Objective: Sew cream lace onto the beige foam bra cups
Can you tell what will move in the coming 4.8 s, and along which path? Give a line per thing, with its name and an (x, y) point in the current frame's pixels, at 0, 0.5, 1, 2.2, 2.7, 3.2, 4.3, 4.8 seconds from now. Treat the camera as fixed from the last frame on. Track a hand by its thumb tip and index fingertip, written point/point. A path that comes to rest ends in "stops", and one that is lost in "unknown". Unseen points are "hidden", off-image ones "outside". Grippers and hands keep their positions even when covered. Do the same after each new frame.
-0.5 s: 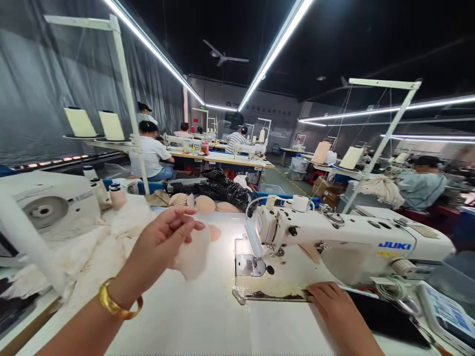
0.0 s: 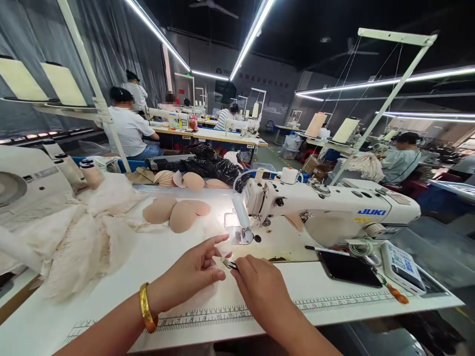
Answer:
sheer cream lace piece: (217, 265) (223, 251) (219, 289) (207, 267) (220, 284) (216, 288) (232, 245) (239, 245)
sheer cream lace piece: hidden (164, 281) (159, 282) (156, 290) (156, 290) (156, 290) hidden hidden
black thread snips: (232, 265) (272, 260) (298, 251) stops
beige foam bra cup: (161, 208) (161, 208) (161, 208) (156, 207) (212, 257) (198, 282) (236, 240) (241, 240)
left hand: (228, 274)/(230, 238) (170, 241)/(169, 232) (209, 287)/(213, 295) (158, 212)/(160, 211) (186, 255)/(180, 261) (199, 265)/(219, 233) (230, 245)/(226, 252) (232, 249)/(231, 258)
right hand: (236, 264)/(236, 272) (275, 260)/(269, 255) (232, 277)/(218, 265) (225, 242)/(225, 259) (235, 234)/(227, 250) (218, 260)/(220, 261) (249, 246)/(240, 250) (256, 251)/(244, 254)

